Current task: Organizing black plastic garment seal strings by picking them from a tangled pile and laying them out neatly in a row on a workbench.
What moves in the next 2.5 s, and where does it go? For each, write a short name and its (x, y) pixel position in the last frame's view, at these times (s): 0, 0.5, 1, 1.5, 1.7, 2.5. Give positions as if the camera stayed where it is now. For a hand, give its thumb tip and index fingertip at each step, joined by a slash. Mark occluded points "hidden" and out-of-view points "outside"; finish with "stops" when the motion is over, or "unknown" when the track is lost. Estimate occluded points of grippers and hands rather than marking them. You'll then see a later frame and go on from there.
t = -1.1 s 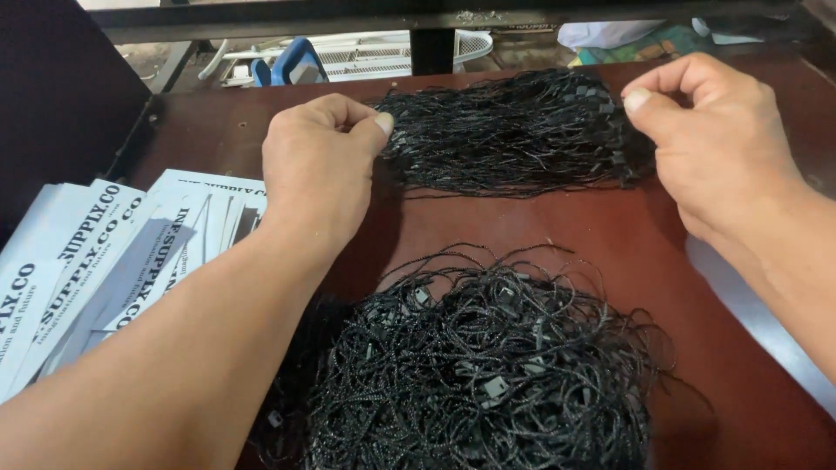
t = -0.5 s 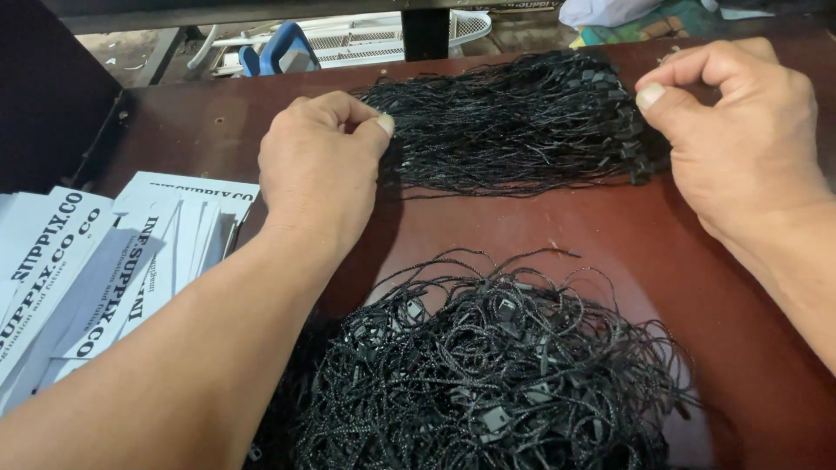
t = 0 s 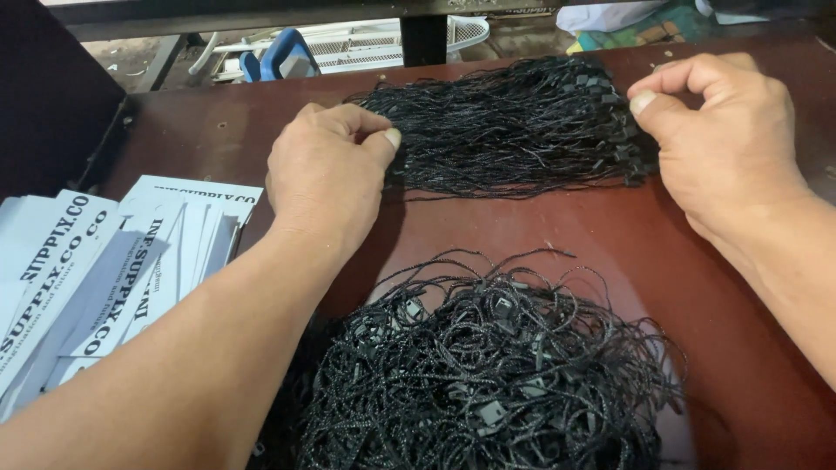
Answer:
left hand: (385, 133)/(391, 136) (502, 302)/(488, 287) (489, 315)/(483, 307) (492, 319)/(480, 310) stops
right hand: (648, 98)/(638, 96) (578, 300)/(543, 284) (587, 323)/(550, 308) (640, 270)/(625, 278) (626, 293)/(611, 290) (641, 259)/(635, 250)

